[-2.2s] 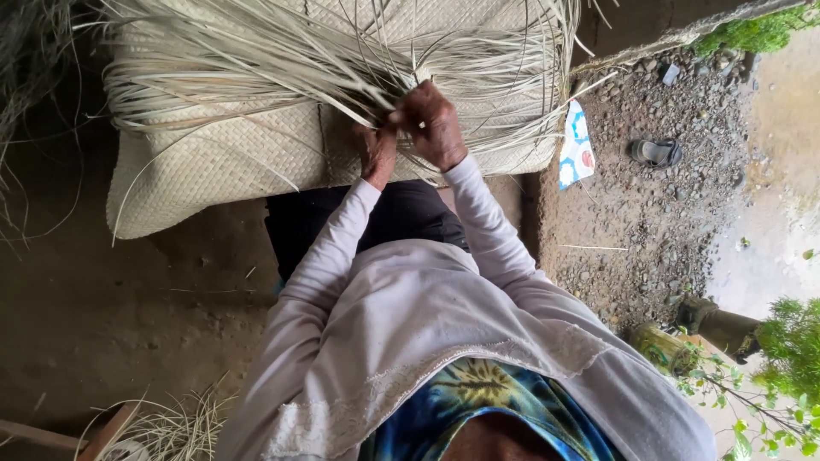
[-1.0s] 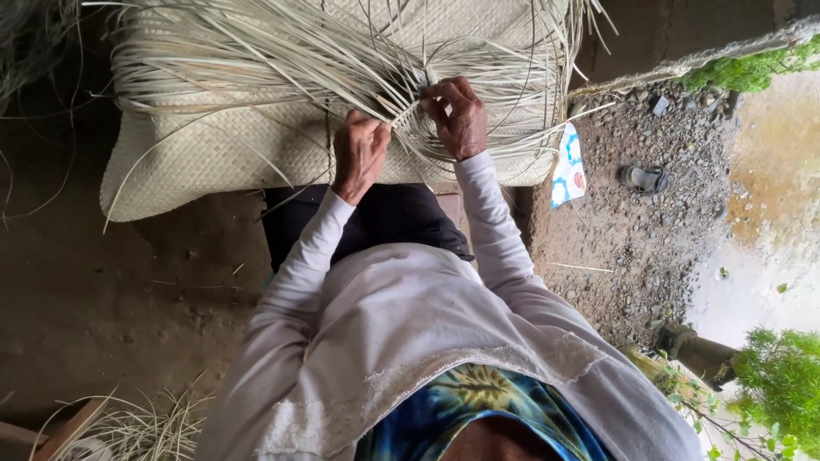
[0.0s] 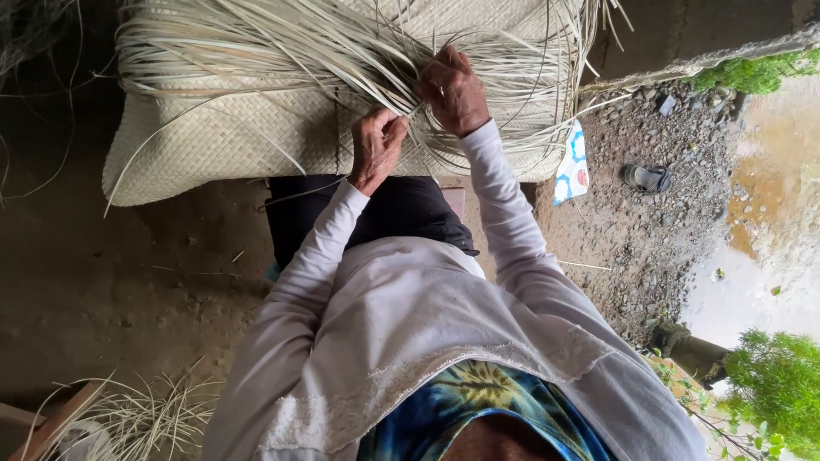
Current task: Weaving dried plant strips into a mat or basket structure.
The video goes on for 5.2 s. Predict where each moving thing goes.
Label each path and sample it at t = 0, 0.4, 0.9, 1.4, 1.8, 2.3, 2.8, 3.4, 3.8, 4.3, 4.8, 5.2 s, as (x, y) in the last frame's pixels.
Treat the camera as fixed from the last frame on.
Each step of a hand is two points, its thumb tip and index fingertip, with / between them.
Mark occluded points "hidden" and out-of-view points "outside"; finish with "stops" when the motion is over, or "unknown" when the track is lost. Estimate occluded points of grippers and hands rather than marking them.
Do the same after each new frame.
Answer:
partly woven piece with long dried plant strips: (422, 72) (425, 71) (421, 75) (433, 76) (437, 89) (439, 89) (439, 95) (440, 94) (440, 85) (438, 81) (440, 86) (440, 88)
left hand: (399, 120)/(388, 138) (405, 116)/(392, 137) (399, 119)/(394, 132) (398, 131)/(404, 134) (402, 128)/(407, 133) (403, 122)/(405, 129) (408, 126)/(411, 126) (414, 123)/(414, 124) (411, 129)/(405, 138) (409, 123)/(407, 120) (410, 121)/(410, 129) (415, 120)/(412, 128)
right hand: (418, 81)/(427, 84) (400, 110)/(393, 85) (403, 80)/(415, 60) (397, 112)/(398, 112) (415, 141)/(422, 143) (439, 130)/(440, 133) (428, 142)/(448, 161) (431, 138)/(443, 147) (406, 118)/(418, 131) (415, 111)/(434, 123) (420, 136)/(424, 130) (428, 136)/(435, 136)

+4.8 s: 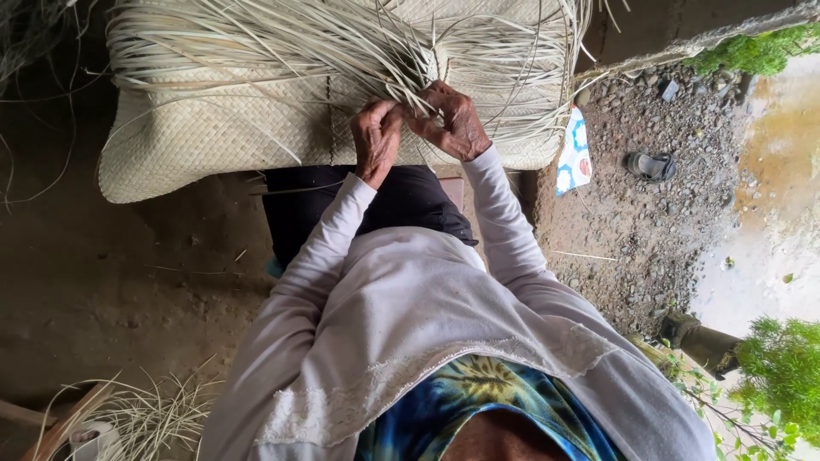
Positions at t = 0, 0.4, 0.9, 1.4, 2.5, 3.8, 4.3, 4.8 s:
left hand: (401, 106)/(402, 114) (406, 106)/(404, 114) (406, 106)/(403, 113) (413, 110)/(405, 118) (410, 112)/(411, 98) (411, 103)/(404, 116) (413, 111)/(414, 105) (408, 109)/(410, 112)
right hand: (410, 120)/(414, 113) (417, 118)/(425, 118) (424, 120)/(438, 126) (418, 123)/(421, 123) (406, 108)/(411, 99) (418, 120)/(434, 129) (408, 101)/(418, 109) (410, 116)/(418, 98)

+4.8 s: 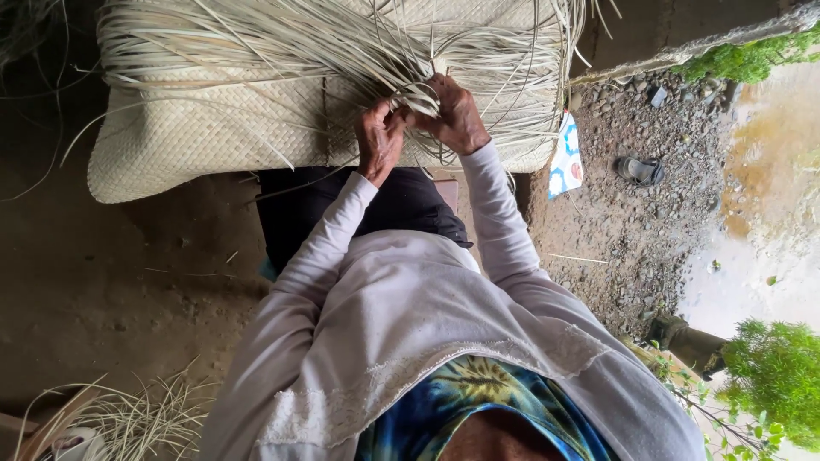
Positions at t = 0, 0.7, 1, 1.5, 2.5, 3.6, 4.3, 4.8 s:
partly woven piece with long dried plant strips: (428, 74) (434, 80) (435, 81) (433, 82) (429, 77) (433, 90) (431, 78) (426, 77)
right hand: (405, 116)/(413, 98) (417, 119)/(433, 120) (418, 121)/(438, 125) (418, 124)/(426, 130) (405, 109)/(424, 107) (427, 126)/(446, 138) (418, 102)/(419, 105) (413, 102)/(414, 94)

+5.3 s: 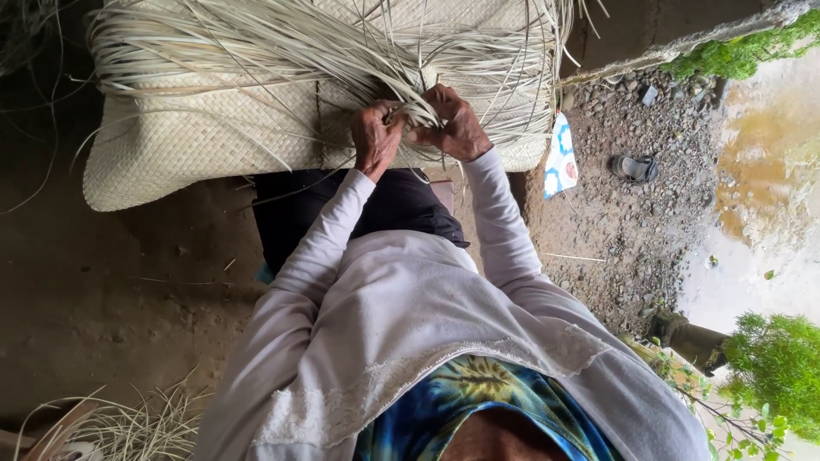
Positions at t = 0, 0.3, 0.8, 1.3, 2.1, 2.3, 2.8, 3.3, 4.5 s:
left hand: (404, 111)/(403, 107) (404, 112)/(400, 107) (407, 114)/(402, 114) (404, 104)/(403, 110) (411, 113)/(408, 111) (406, 117)/(406, 109) (401, 127)/(396, 116) (408, 116)/(402, 120) (402, 93)/(402, 72)
right hand: (408, 136)/(410, 120) (418, 119)/(438, 122) (410, 119)/(431, 126) (406, 95)/(417, 92) (419, 122)/(432, 113) (430, 117)/(446, 120) (415, 128)/(431, 129) (411, 124)/(422, 109) (483, 119)/(506, 94)

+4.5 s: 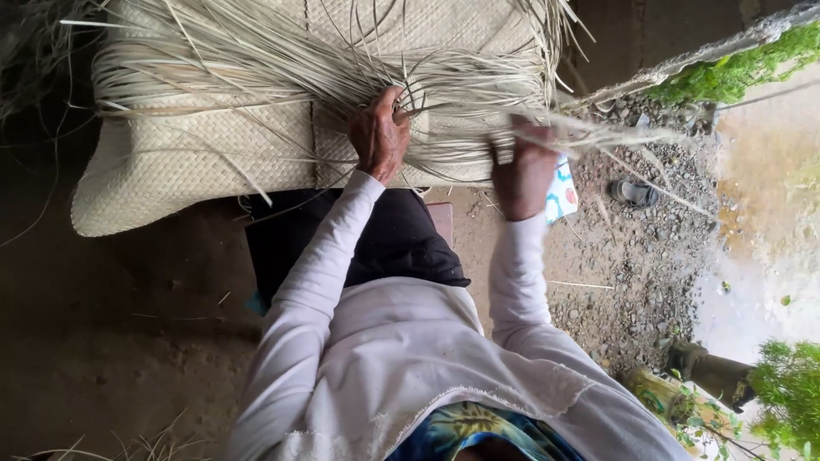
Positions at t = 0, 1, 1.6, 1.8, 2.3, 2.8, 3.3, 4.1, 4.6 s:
partly woven piece with long dried plant strips: (405, 97) (400, 93) (399, 90) (402, 90) (404, 92) (402, 96) (403, 88) (392, 91) (388, 92)
right hand: (483, 135)/(505, 109) (403, 147)/(411, 112) (402, 143)/(404, 109) (399, 149)/(398, 115) (402, 152)/(396, 124) (397, 163)/(396, 129) (406, 108)/(395, 96) (403, 103)/(396, 99) (386, 110)/(390, 107)

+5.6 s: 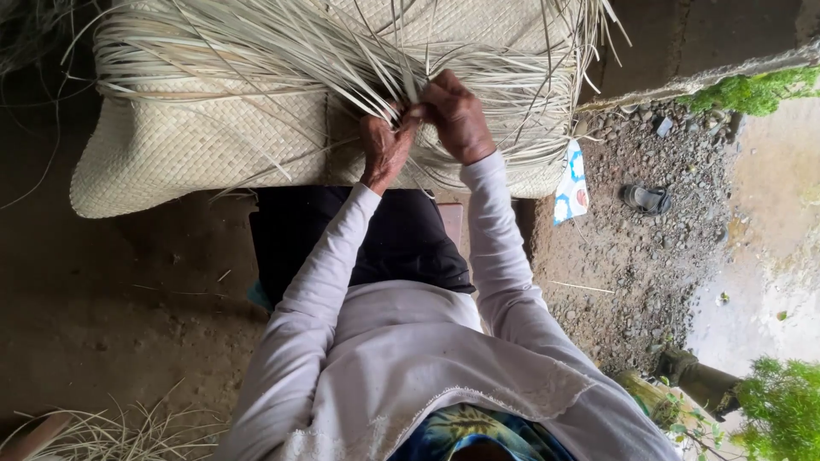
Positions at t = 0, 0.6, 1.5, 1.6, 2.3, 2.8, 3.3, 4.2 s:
left hand: (417, 114)/(401, 131) (411, 110)/(409, 123) (383, 142)/(360, 139) (395, 127)/(376, 138) (394, 111)/(396, 117) (403, 117)/(399, 124) (387, 137)/(384, 140) (387, 143)/(387, 145)
right hand: (411, 112)/(413, 108) (416, 123)/(414, 122) (423, 125)/(406, 115) (427, 125)/(406, 115) (427, 128)/(410, 122) (431, 128)/(415, 127) (427, 128)/(413, 127) (385, 137)/(388, 135)

